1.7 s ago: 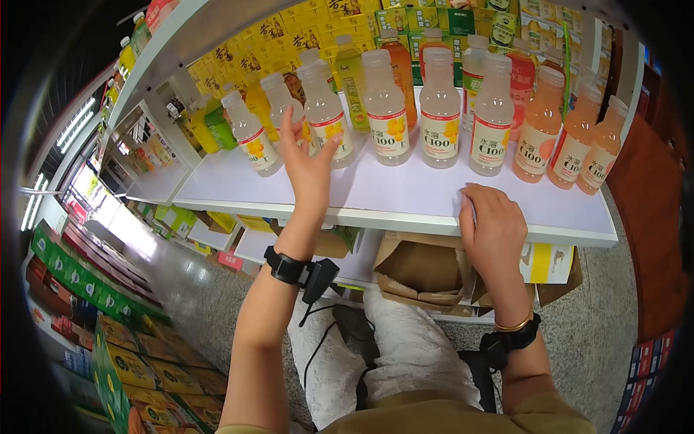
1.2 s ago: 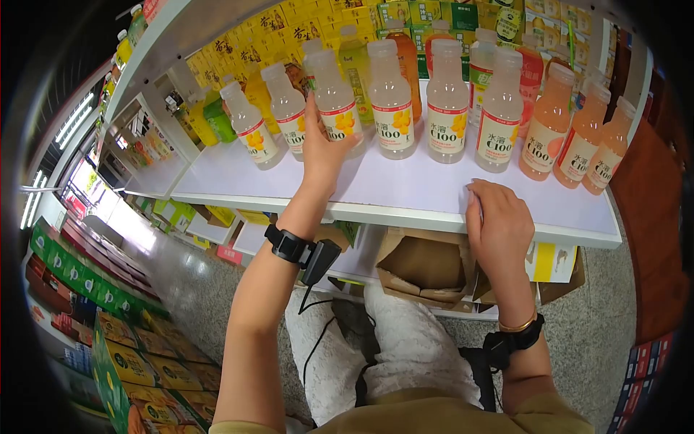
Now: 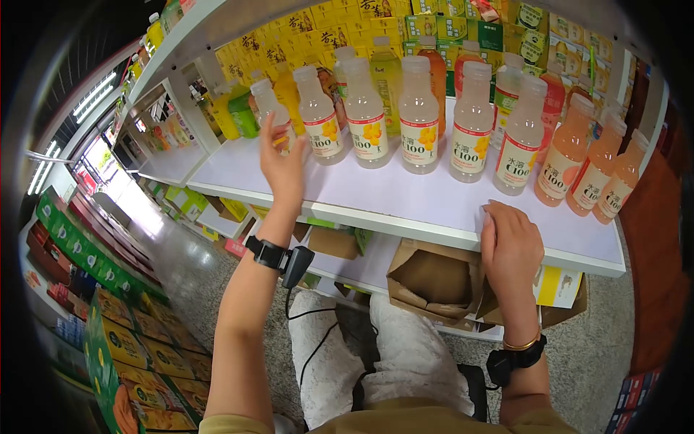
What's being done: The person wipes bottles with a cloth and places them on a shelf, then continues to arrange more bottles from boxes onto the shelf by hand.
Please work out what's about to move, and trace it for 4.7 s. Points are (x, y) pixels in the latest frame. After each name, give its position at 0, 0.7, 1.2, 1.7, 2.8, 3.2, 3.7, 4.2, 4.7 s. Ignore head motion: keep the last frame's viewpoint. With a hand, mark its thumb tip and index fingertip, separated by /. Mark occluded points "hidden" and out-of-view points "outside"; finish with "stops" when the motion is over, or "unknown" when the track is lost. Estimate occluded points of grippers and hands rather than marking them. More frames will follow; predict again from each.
dark green jasmine tea bottle: hidden hidden (311, 235) (314, 225) (326, 246) (306, 275) (188, 154) (242, 124) (244, 124)
left hand: (307, 143)/(260, 111) (300, 150)/(267, 121) (292, 240)/(291, 235) (348, 227)/(345, 208) (336, 245)/(342, 241) (309, 297)/(325, 262) (195, 153)/(193, 129) (255, 129)/(244, 112) (264, 146)/(242, 123)
right hand: (491, 222)/(494, 209) (493, 219)/(490, 206) (491, 216)/(487, 206) (494, 212)/(495, 203) (497, 211)/(501, 201) (497, 213)/(498, 203) (492, 217)/(489, 205) (492, 218)/(489, 203) (304, 288)/(306, 272)

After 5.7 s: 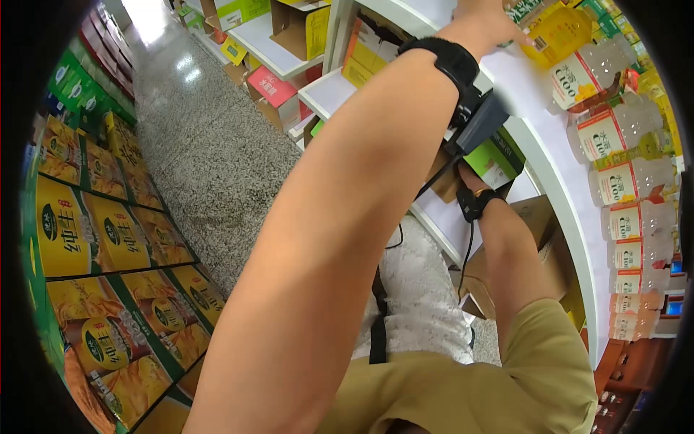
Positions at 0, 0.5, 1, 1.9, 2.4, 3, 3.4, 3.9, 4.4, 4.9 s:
dark green jasmine tea bottle: (524, 11) (523, 3) outside outside outside outside outside outside stops
dark green jasmine tea bottle: hidden (444, 164) (432, 254) outside outside outside outside stops
left hand: (528, 42)/outside (524, 43)/outside (493, 9)/outside unknown
right hand: (455, 168)/(464, 162) (432, 171)/(453, 166) (476, 263)/(466, 258) unknown

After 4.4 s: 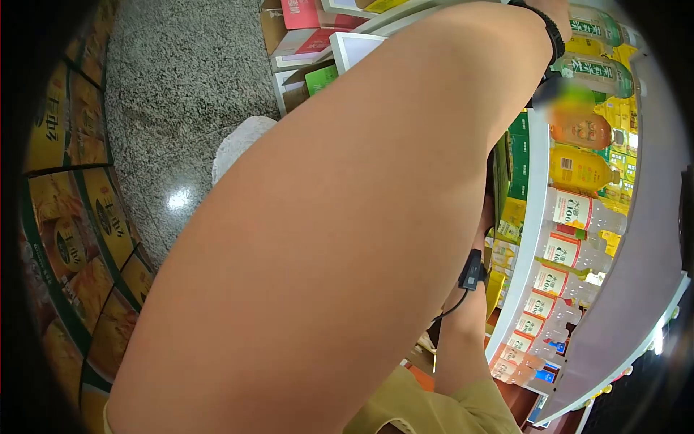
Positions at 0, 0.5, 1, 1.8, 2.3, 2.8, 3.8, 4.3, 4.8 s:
dark green jasmine tea bottle: (596, 26) (596, 27) (598, 27) (587, 30) (578, 33) hidden hidden hidden hidden
left hand: (564, 10)/(564, 12) (561, 8)/(561, 14) (565, 10)/(562, 12) (556, 23)/outside (339, 124)/(346, 117) (324, 216)/(325, 210) (376, 193)/(378, 186) (374, 172)/(388, 175) (366, 207)/(369, 199)
right hand: (483, 196)/(484, 193) (483, 197)/(486, 188) (473, 211)/(467, 195) (376, 233)/(389, 232) (376, 231)/(390, 222) stops

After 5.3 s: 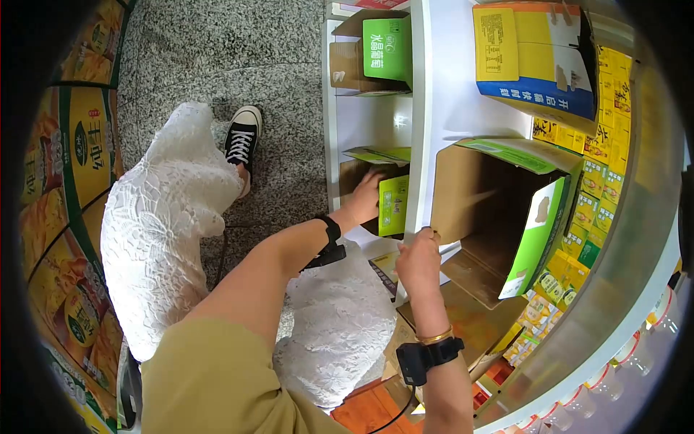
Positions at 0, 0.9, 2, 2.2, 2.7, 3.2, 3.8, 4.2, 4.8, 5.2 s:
yellow-green drink bottle: hidden hidden (279, 288) (279, 288) (298, 198) (287, 199) hidden hidden hidden hidden
yellow-green drink bottle: hidden (363, 173) (342, 351) (371, 381) (373, 360) (388, 349) (407, 422) outside hidden hidden
left hand: (387, 207)/(393, 192) (363, 190)/(362, 190) (347, 334)/(339, 314) (402, 357)/(408, 342) (299, 218)/(292, 195) (299, 211)/(292, 189) unknown
right hand: (403, 248)/(419, 240) (401, 248)/(419, 240) (320, 314)/(356, 289) (340, 360)/(371, 332) (355, 378)/(361, 337) (357, 347)/(354, 312) (406, 380)/(410, 355) outside/(456, 433) unknown

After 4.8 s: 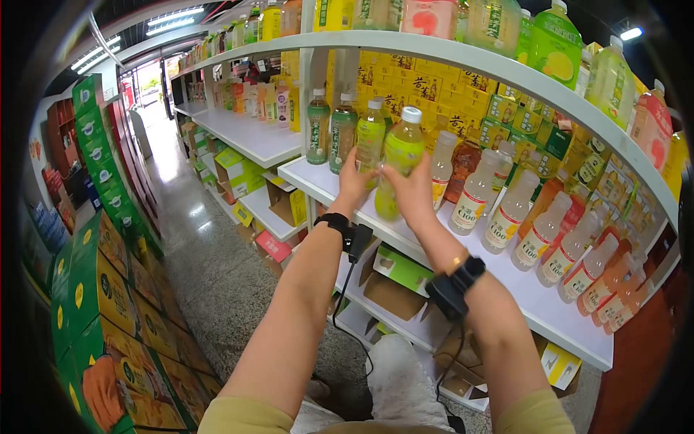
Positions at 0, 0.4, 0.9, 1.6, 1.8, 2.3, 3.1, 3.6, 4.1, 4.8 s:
left hand: (382, 173)/(362, 147) (377, 173)/(357, 146) (378, 178)/(359, 147) (379, 180)/(355, 146) (378, 179)/(355, 146) (372, 178)/(357, 147) (361, 195)/(357, 172) (422, 233)/(427, 225) (421, 236)/(425, 229) (422, 239)/(424, 232)
right hand: (383, 170)/(412, 148) (383, 171)/(411, 158) (378, 190)/(406, 180) (381, 187)/(408, 182) (381, 186)/(402, 179) (526, 291)/(541, 270) (612, 320)/(623, 314) (611, 325)/(625, 321) (601, 311)/(614, 313) (588, 292)/(603, 294)

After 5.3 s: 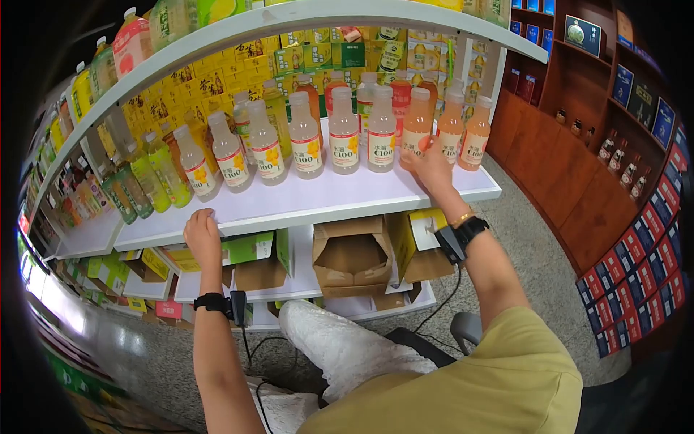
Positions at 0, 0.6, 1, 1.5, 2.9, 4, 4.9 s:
left hand: (208, 218)/(209, 212) (208, 219)/(209, 212) (209, 219)/(209, 213) (208, 220)/(208, 213) (208, 221)/(209, 214) (210, 219)/(208, 210) (283, 167)/(248, 140)
right hand: (408, 151)/(430, 142) (460, 158)/(468, 150) (461, 159)/(474, 149) (437, 159)/(456, 148) (401, 162)/(422, 162) (340, 170)/(357, 155) (338, 165)/(352, 163)

